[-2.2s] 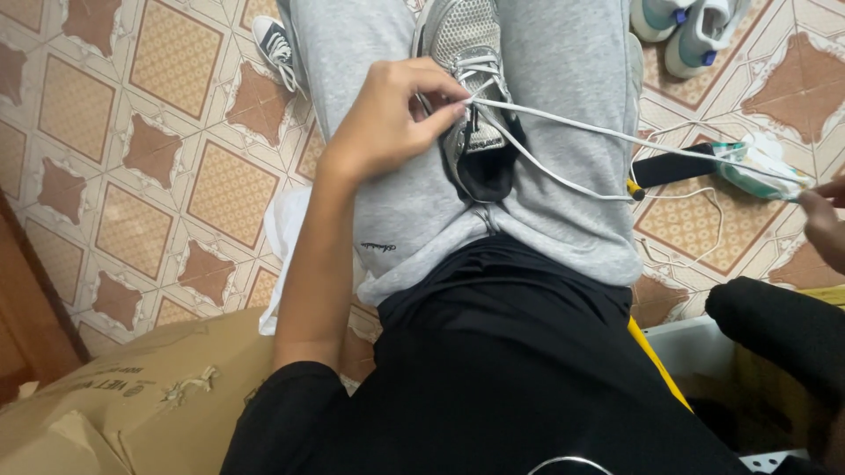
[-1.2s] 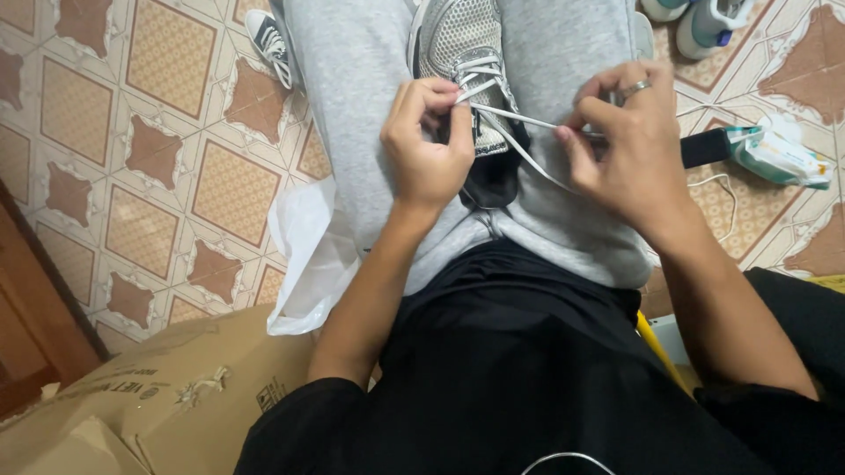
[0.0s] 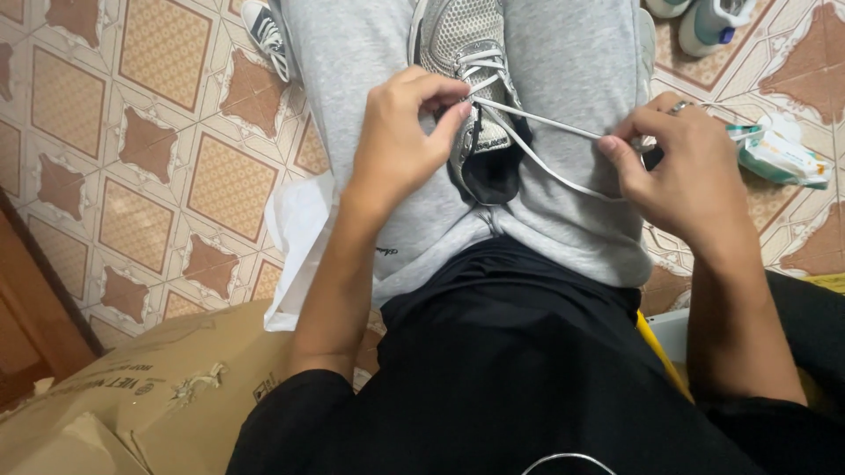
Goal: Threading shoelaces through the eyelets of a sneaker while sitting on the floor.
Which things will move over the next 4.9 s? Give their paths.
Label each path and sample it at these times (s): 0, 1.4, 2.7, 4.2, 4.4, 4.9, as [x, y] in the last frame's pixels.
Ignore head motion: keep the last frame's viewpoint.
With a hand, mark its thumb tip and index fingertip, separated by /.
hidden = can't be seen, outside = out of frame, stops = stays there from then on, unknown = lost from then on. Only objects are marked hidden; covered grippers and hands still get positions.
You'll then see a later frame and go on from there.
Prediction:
white shoelace: [522, 113] [505, 112] [478, 79] [528, 81] [536, 89] [556, 116]
left hand: [467, 107]/[471, 93] [481, 94]/[467, 81] [458, 70]/[462, 76] [477, 89]/[486, 74] [473, 91]/[472, 88] [489, 108]/[474, 124]
right hand: [604, 142]/[613, 148] [513, 119]/[519, 117] [480, 64]/[512, 81] [621, 96]/[626, 100] [714, 137]/[729, 128] [721, 123]/[726, 126]

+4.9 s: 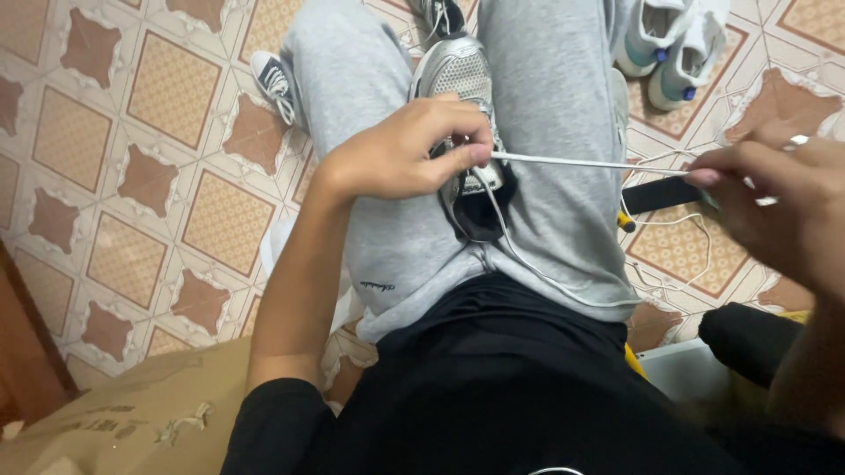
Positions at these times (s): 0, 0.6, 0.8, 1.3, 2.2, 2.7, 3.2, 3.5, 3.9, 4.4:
white shoelace: [548, 160] [568, 172] [560, 148] [567, 146] [545, 129] [577, 134] [567, 135] [560, 134] [524, 122] [472, 178]
left hand: [490, 154]/[476, 166] [516, 184]/[522, 181] [492, 145]/[499, 136] [514, 146]/[510, 157] [527, 135]/[526, 143] [516, 146]/[515, 158] [476, 148]/[480, 165] [459, 146]/[460, 162] [399, 125]/[405, 143] [327, 251]/[331, 258]
right hand: [690, 167]/[696, 171] [703, 173]/[703, 166] [808, 200]/[806, 186] [806, 151]/[807, 148] [586, 118]/[583, 123] [676, 108]/[667, 113] [723, 102]/[721, 106] [738, 105]/[737, 111] [752, 107]/[747, 109] [585, 107]/[579, 114]

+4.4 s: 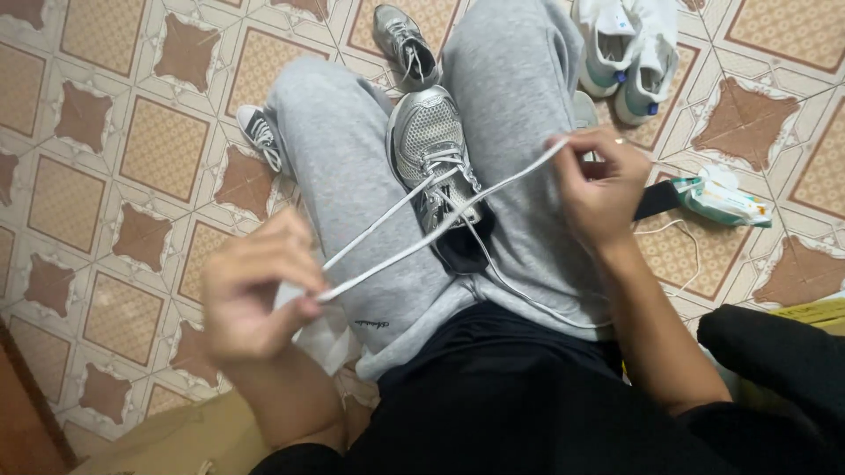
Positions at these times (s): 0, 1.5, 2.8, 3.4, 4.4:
white shoelace: [456, 215] [481, 180] [453, 182] [443, 180] [438, 205]
left hand: [322, 301]/[327, 306] [506, 221]/[487, 200] [467, 182]/[460, 188] [453, 210]/[450, 211] [452, 238]/[447, 236]
right hand: [556, 137]/[551, 143] [486, 162]/[487, 157] [476, 173]/[473, 173] [467, 172]/[466, 163] [459, 200]/[467, 193]

